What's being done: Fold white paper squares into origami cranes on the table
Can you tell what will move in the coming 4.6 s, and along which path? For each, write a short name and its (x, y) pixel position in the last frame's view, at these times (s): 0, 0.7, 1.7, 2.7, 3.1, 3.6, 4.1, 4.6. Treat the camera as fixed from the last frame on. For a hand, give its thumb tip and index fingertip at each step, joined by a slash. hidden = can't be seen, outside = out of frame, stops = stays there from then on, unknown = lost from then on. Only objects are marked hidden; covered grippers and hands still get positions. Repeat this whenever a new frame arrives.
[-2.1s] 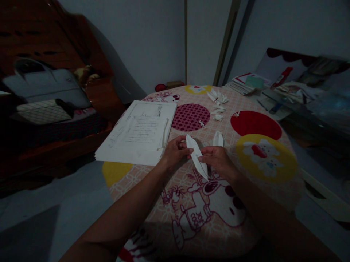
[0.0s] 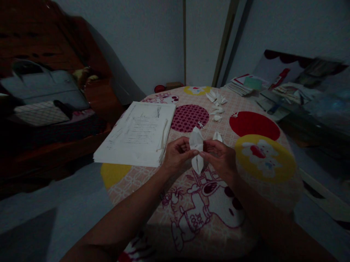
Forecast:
white folded paper crane: (197, 151) (198, 160) (197, 161) (197, 161) (198, 161) (197, 161) (198, 161) (198, 155)
left hand: (201, 153)/(194, 148) (193, 160)/(195, 154) (192, 167)/(196, 158) (196, 170)/(196, 158) (191, 160)/(195, 152) (192, 155)/(194, 148) (199, 156)/(196, 145) (199, 151)/(194, 138)
right hand: (199, 153)/(202, 144) (201, 159)/(197, 151) (202, 164)/(199, 163) (205, 162)/(199, 165) (203, 163)/(198, 163) (202, 163)/(199, 161) (203, 163)/(199, 163) (200, 158)/(203, 135)

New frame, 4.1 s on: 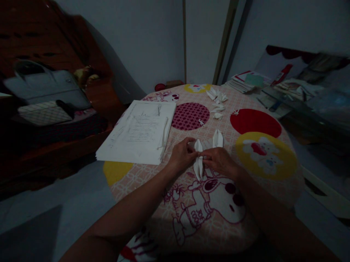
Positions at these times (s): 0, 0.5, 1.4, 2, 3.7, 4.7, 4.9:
white folded paper crane: (199, 159) (198, 153) (201, 151) (196, 151) (194, 154) (198, 151) (199, 152)
left hand: (199, 154)/(196, 143) (199, 149)/(195, 136) (205, 152)/(202, 144) (198, 146)/(196, 142) (195, 150)/(197, 142) (200, 147)/(196, 139) (202, 147)/(198, 138)
right hand: (203, 161)/(200, 161) (200, 155)/(203, 132) (198, 152)/(205, 153) (202, 148)/(203, 155) (199, 154)/(200, 152) (204, 146)/(203, 145) (203, 148)/(204, 144)

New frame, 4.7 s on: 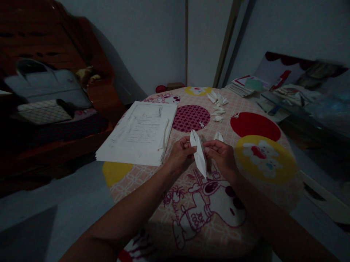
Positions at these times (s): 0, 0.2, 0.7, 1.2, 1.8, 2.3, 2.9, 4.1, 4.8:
white folded paper crane: (199, 153) (200, 154) (203, 153) (203, 152) (200, 152) (201, 155) (200, 156) (199, 162) (198, 162)
left hand: (201, 149)/(197, 141) (203, 149)/(199, 140) (203, 151)/(200, 140) (205, 151)/(200, 148) (203, 147)/(199, 148) (205, 154)/(201, 150) (203, 152)/(200, 150) (194, 162)/(200, 157) (191, 163)/(196, 157)
right hand: (205, 149)/(204, 147) (204, 150)/(204, 146) (204, 150)/(206, 138) (201, 152)/(202, 147) (203, 150)/(204, 154) (203, 151)/(206, 156) (202, 150)/(204, 156) (206, 162)/(197, 157) (203, 163)/(199, 165)

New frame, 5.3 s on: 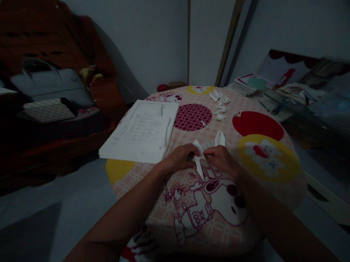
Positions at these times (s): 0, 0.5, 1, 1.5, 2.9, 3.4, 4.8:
left hand: (194, 166)/(198, 156) (196, 163)/(198, 158) (194, 163)/(198, 157) (200, 161)/(199, 159) (196, 158)/(193, 134) (196, 158)/(197, 152) (196, 152)/(195, 153)
right hand: (205, 157)/(207, 163) (207, 157)/(209, 161) (207, 157)/(207, 161) (208, 157)/(208, 162) (202, 158)/(201, 147) (203, 157)/(205, 157) (202, 150)/(202, 153)

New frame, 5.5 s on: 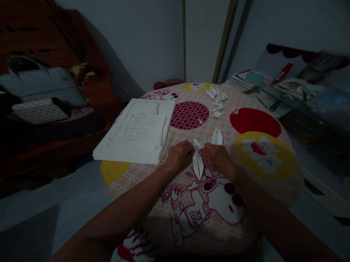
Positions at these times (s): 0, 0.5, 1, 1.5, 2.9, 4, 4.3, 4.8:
white folded paper crane: (197, 159) (198, 158) (198, 159) (198, 158) (195, 146) (195, 148) (195, 146) (199, 152)
left hand: (191, 152)/(194, 153) (190, 155)/(195, 156) (194, 154)/(193, 146) (197, 155)/(195, 142) (198, 144)/(196, 152) (198, 142)/(197, 133) (194, 139)/(190, 132) (194, 142)/(190, 133)
right hand: (203, 153)/(201, 157) (203, 154)/(201, 156) (199, 155)/(200, 156) (200, 156)/(201, 150) (202, 151)/(198, 149) (201, 151)/(198, 149) (202, 149)/(199, 147) (200, 149)/(199, 151)

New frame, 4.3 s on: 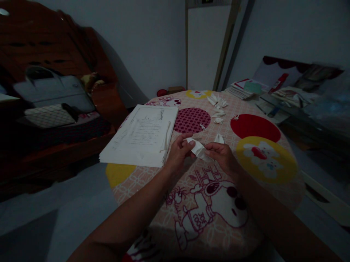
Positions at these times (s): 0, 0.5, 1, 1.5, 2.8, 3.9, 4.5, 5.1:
white folded paper crane: (198, 149) (202, 155) (203, 156) (203, 160) (204, 162) (202, 161) (203, 163) (201, 160)
left hand: (197, 142)/(194, 136) (198, 145)/(193, 137) (197, 145)/(191, 137) (205, 152)/(199, 150) (200, 152)/(200, 151) (203, 151)/(196, 143) (204, 152)/(200, 145) (201, 151)/(195, 149)
right hand: (205, 152)/(202, 151) (203, 153)/(202, 155) (203, 153)/(201, 153) (204, 153)/(205, 146) (208, 152)/(205, 153) (203, 150)/(205, 157) (204, 151)/(207, 159) (203, 152)/(205, 156)

